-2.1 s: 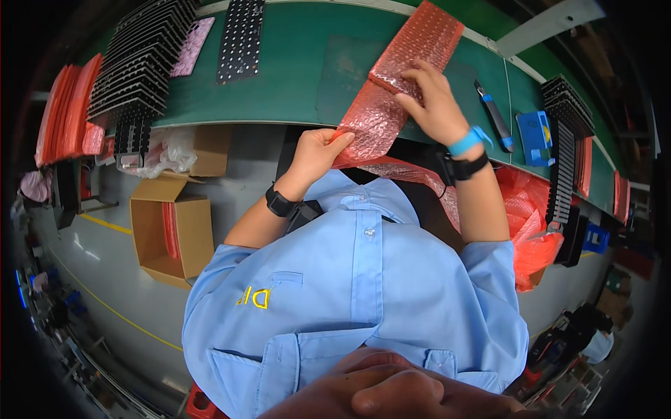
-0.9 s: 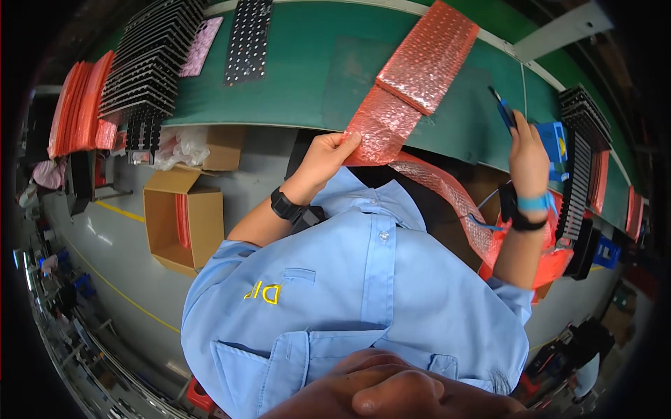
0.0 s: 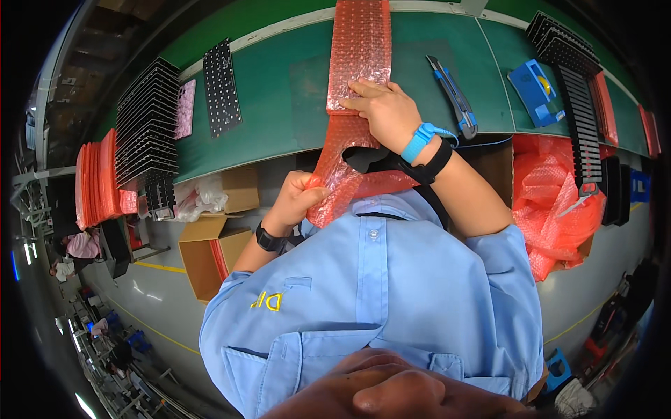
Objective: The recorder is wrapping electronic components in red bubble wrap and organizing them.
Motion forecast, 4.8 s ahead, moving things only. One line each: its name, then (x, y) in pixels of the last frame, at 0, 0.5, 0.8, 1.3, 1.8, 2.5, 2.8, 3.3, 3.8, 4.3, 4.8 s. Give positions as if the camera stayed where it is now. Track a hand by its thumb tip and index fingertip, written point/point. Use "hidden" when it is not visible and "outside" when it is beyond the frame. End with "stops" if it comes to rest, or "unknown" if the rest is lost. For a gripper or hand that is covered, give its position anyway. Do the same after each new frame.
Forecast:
red bubble-wrapped bundle of boards: (360, 54) (358, 61) (358, 62) (365, 62) (364, 62) (366, 62) (363, 65) (363, 59) (368, 62) (373, 63) (628, 130)
long red bubble wrap strip: (338, 183) (288, 205) (346, 165) (381, 155) (436, 156) (435, 160) (419, 159) (405, 159) (414, 154) (368, 157) (431, 179)
small piece of clear tape: hidden hidden hidden hidden (550, 108) (550, 125) (506, 124) (354, 98) hidden hidden hidden
left hand: (324, 187)/(322, 193) (256, 204)/(258, 208) (307, 166)/(301, 140) (362, 135)/(363, 119) (347, 130)/(351, 110) (349, 127)/(353, 108) (348, 127)/(351, 109) (360, 125)/(353, 106) (364, 116)/(351, 102) (332, 98)/(324, 75) (295, 112)/(308, 108)
right hand: (366, 110)/(347, 101) (366, 123)/(355, 109) (372, 135)/(372, 132) (381, 102)/(387, 96) (556, 100)/(554, 107) (557, 123)/(558, 132) (511, 118)/(523, 133) (367, 108)/(374, 98) (381, 80)/(400, 70) (393, 87)/(388, 86) (626, 187)/(630, 173)

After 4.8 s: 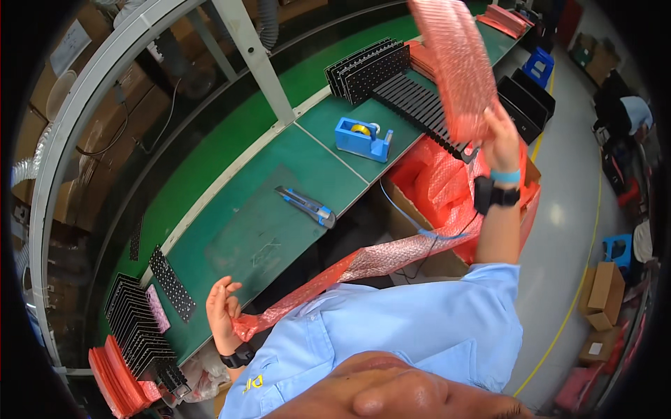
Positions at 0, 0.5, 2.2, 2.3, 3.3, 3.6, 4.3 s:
red bubble-wrapped bundle of boards: (458, 65) (431, 57) (439, 66) stops
long red bubble wrap strip: (341, 270) (341, 253) (212, 327) (205, 323) (227, 266) (260, 247) (249, 228)
black dotted circuit board: hidden hidden hidden hidden (155, 212) (155, 212) (172, 180)
left hand: (219, 286)/(227, 278) (223, 285)/(230, 279) (110, 363)/(109, 343) (109, 359)/(110, 336) (178, 248)/(183, 233) (230, 211)/(232, 206) (189, 195)/(169, 191)
right hand: (489, 111)/(482, 96) (460, 65)/(457, 65) (391, 277)/(390, 269) (384, 266)/(385, 259) (277, 294)/(277, 282) (283, 277)/(272, 252) (269, 262)/(253, 247)

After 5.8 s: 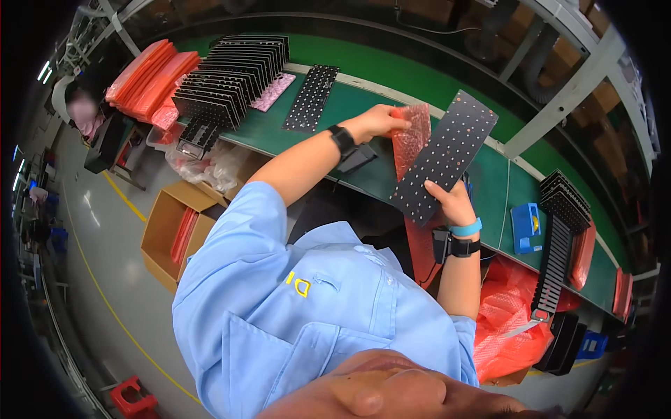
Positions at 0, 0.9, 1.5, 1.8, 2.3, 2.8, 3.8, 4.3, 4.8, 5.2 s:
long red bubble wrap strip: (411, 141) (408, 248) (399, 238) (396, 252) (463, 219) (389, 189) (400, 170) (393, 175) (395, 170) (394, 162)
black dotted circuit board: (445, 157) (378, 146) (364, 125) (354, 174) (457, 123) (495, 123) (393, 127) (374, 154) (381, 140) (370, 124)
left hand: (407, 128)/(402, 125) (369, 101)/(385, 95) (353, 63)/(367, 59) (384, 125)/(396, 105) (432, 245)/(447, 231) (371, 200)/(380, 189) (380, 195)/(387, 191) (366, 201)/(372, 204) (368, 199)/(372, 210) (365, 198)/(369, 211)
right hand: (429, 182)/(428, 169) (406, 191)/(401, 184) (445, 100)/(459, 58) (414, 118)/(414, 103) (529, 23)/(524, 18) (575, 66)/(564, 57) (439, 161)/(433, 159) (389, 207)/(388, 193) (381, 212)/(370, 197) (380, 208)/(371, 199)

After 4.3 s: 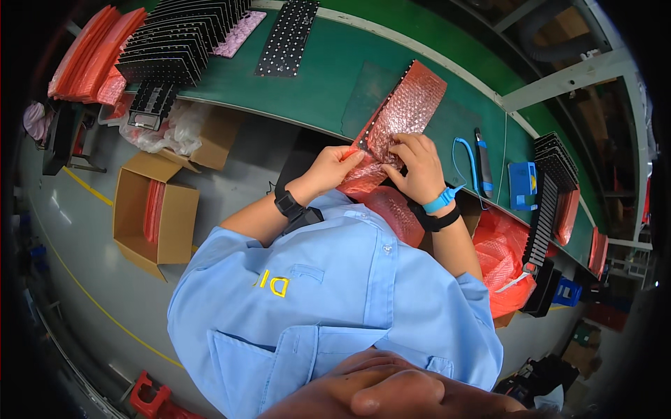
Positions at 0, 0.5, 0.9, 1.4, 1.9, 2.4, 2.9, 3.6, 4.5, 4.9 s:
long red bubble wrap strip: (396, 126) (397, 120) (397, 111) (396, 106) (406, 96) (370, 140) (356, 177) (355, 178) (461, 146) (394, 131)
black dotted circuit board: (404, 113) (407, 106) (403, 98) hidden hidden hidden hidden hidden hidden hidden
black dotted circuit board: (287, 36) (287, 36) (287, 36) (287, 35) (289, 37) (318, 15) (396, 108) (388, 121) (565, 71) (436, 91)
left hand: (364, 154)/(370, 157) (365, 151)/(369, 163) (362, 150)/(366, 165) (350, 152)/(357, 163) (346, 149)/(351, 164) (345, 146)/(352, 159) (348, 148)/(353, 160) (349, 150)/(353, 163) (402, 188)/(407, 193) (366, 166)/(365, 161)
right hand: (393, 162)/(393, 147) (383, 167)/(371, 151) (387, 166)/(375, 155) (281, 80)/(287, 41) (281, 36)/(319, 26) (324, 12)/(330, 17) (408, 108)/(404, 115) (415, 74)/(420, 68) (598, 78)/(597, 65) (416, 112)/(423, 102)

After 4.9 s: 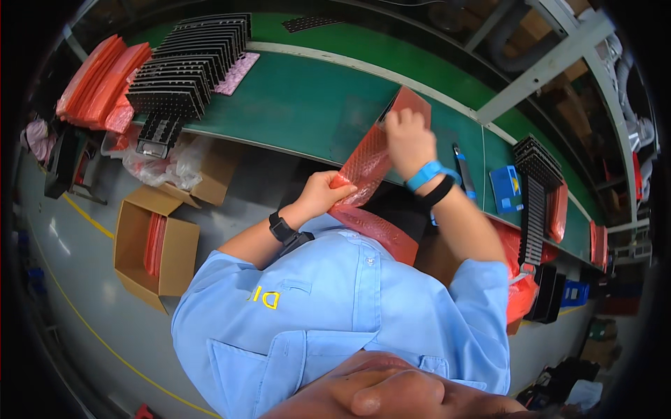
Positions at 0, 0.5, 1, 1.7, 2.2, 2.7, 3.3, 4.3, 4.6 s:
long red bubble wrap strip: (375, 152) (374, 143) (383, 136) (385, 132) (393, 129) (350, 187) (347, 192) (337, 200) (358, 189)
black dotted circuit board: (407, 110) (381, 119) (387, 116) hidden hidden hidden hidden hidden hidden
black dotted circuit board: (308, 23) hidden hidden (352, 20) (411, 33) (404, 107) (383, 113) (403, 134) (454, 130)
left hand: (353, 187)/(352, 184) (347, 211)/(341, 202) (341, 215)/(339, 205) (329, 43)/(322, 25) (352, 55)/(334, 32) (353, 173)/(344, 133) (353, 170)/(349, 148) (323, 151)/(320, 145) (362, 173)/(365, 169)
right hand: (393, 132)/(398, 122) (359, 166)/(366, 140) (359, 168)/(355, 146) (355, 171)/(355, 146) (370, 152)/(372, 125) (399, 128)/(390, 126) (406, 115)/(423, 111) (429, 161)/(428, 151) (509, 123)/(503, 101)

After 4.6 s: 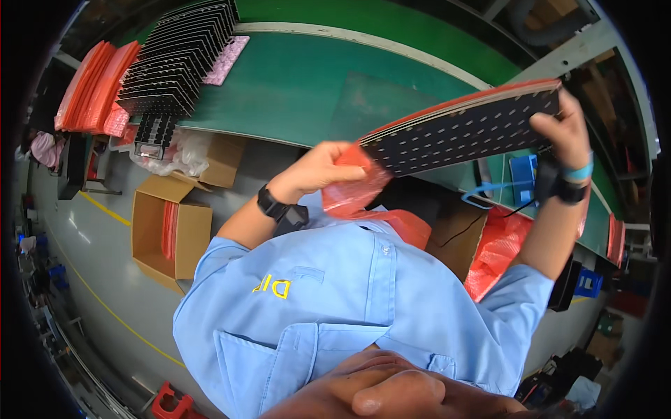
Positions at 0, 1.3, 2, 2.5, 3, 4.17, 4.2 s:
long red bubble wrap strip: (353, 189) (384, 123) (380, 124) (385, 130) (359, 186) (390, 169) (404, 174)
black dotted circuit board: (461, 131) (387, 113) hidden hidden hidden hidden hidden
black dotted circuit board: hidden hidden (564, 164) (584, 157) (407, 112) (471, 74) (484, 74)
left hand: (361, 166)/(365, 160) (362, 174)/(366, 169) (336, 153)/(343, 165) (344, 156)/(351, 166) (348, 158)/(357, 167) (381, 186)/(389, 189) (387, 193)/(396, 195)
right hand: (533, 116)/(526, 87) (368, 165)/(377, 143) (557, 149)/(559, 146) (605, 168)/(609, 162) (459, 73)/(459, 62) (521, 38)/(502, 4) (535, 33)/(515, 0)

